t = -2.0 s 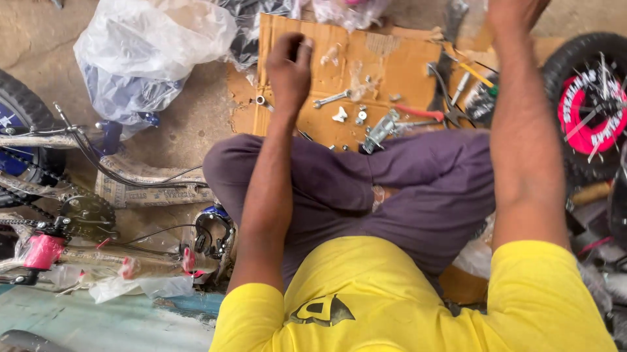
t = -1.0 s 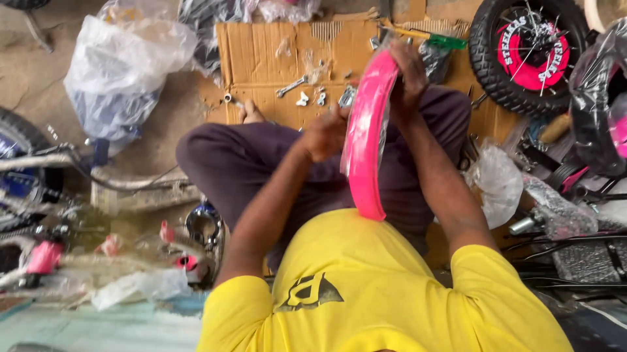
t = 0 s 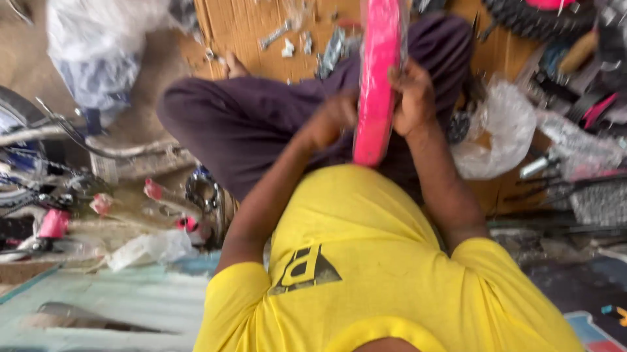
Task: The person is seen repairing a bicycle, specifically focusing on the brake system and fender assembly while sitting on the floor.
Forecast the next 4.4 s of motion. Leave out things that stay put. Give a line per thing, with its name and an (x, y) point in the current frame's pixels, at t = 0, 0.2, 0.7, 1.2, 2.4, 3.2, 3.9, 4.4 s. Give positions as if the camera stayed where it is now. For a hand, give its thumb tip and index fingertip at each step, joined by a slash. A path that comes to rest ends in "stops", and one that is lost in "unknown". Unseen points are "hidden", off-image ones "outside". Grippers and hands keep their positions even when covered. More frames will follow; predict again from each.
pink plastic-wrapped bicycle fender: (379, 73) (346, 75) (342, 78) (347, 76) (343, 75) (381, 90) (366, 90) (355, 83)
green-handled screwdriver with yellow shaft: outside outside outside outside hidden (464, 72) (460, 43) (441, 91)
left hand: (371, 116)/(377, 99) (333, 63)/(357, 42) (359, 98)/(364, 74) (339, 102)/(368, 94) (349, 86)/(360, 88) (386, 102)/(392, 107) (377, 95)/(381, 101) (366, 88)/(371, 90)
right hand: (389, 68)/(382, 57) (360, 91)/(351, 70) (392, 58)/(402, 12) (360, 67)/(369, 42) unknown

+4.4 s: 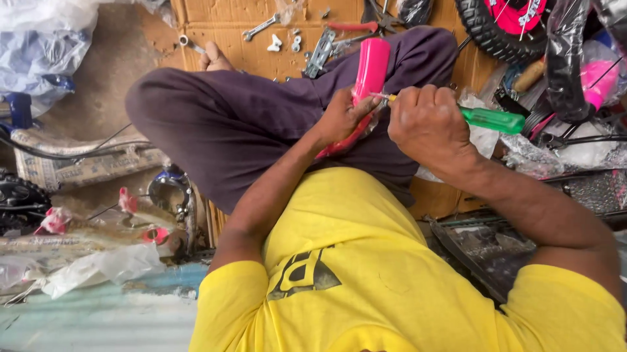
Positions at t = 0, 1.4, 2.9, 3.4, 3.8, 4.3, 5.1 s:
pink plastic-wrapped bicycle fender: (364, 96) (369, 104) (378, 104) (370, 90) (307, 45) (275, 20) (352, 85)
green-handled screwdriver with yellow shaft: (449, 110) hidden hidden (553, 156) stops
left hand: (377, 102)/(379, 104) (374, 133)/(376, 119) (385, 141)/(378, 126) (368, 138)/(371, 119) (304, 21)/(319, 5) (284, 28)/(293, 5) (369, 118)/(373, 93)
right hand: (408, 110)/(418, 113) (388, 122)/(399, 119) (390, 77)/(396, 85) (403, 62)/(400, 66) (366, 66)/(351, 63) (383, 64)/(356, 50) (395, 8)/outside

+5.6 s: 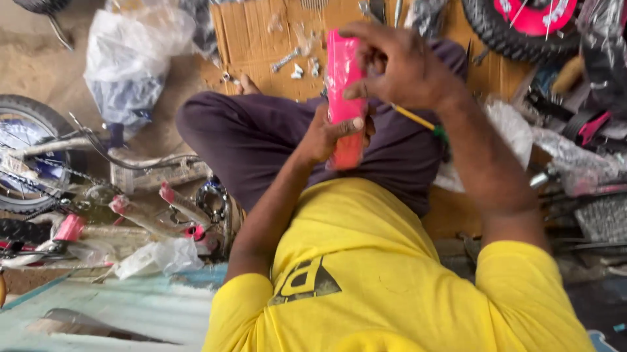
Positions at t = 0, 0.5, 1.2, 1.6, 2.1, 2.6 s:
pink plastic-wrapped bicycle fender: (346, 100) (364, 116) (386, 118) (387, 120) (347, 89) (212, 51)
left hand: (359, 124)/(367, 114) (375, 144)/(369, 141) (394, 145)/(386, 141) (395, 143)/(385, 142) (355, 103)/(353, 101) (175, 27)/(180, 24)
right hand: (346, 98)/(348, 35) (373, 114)/(380, 105) (403, 117)/(406, 113) (396, 114)/(411, 114) (372, 89)/(384, 60) (282, 76)/(280, 63)

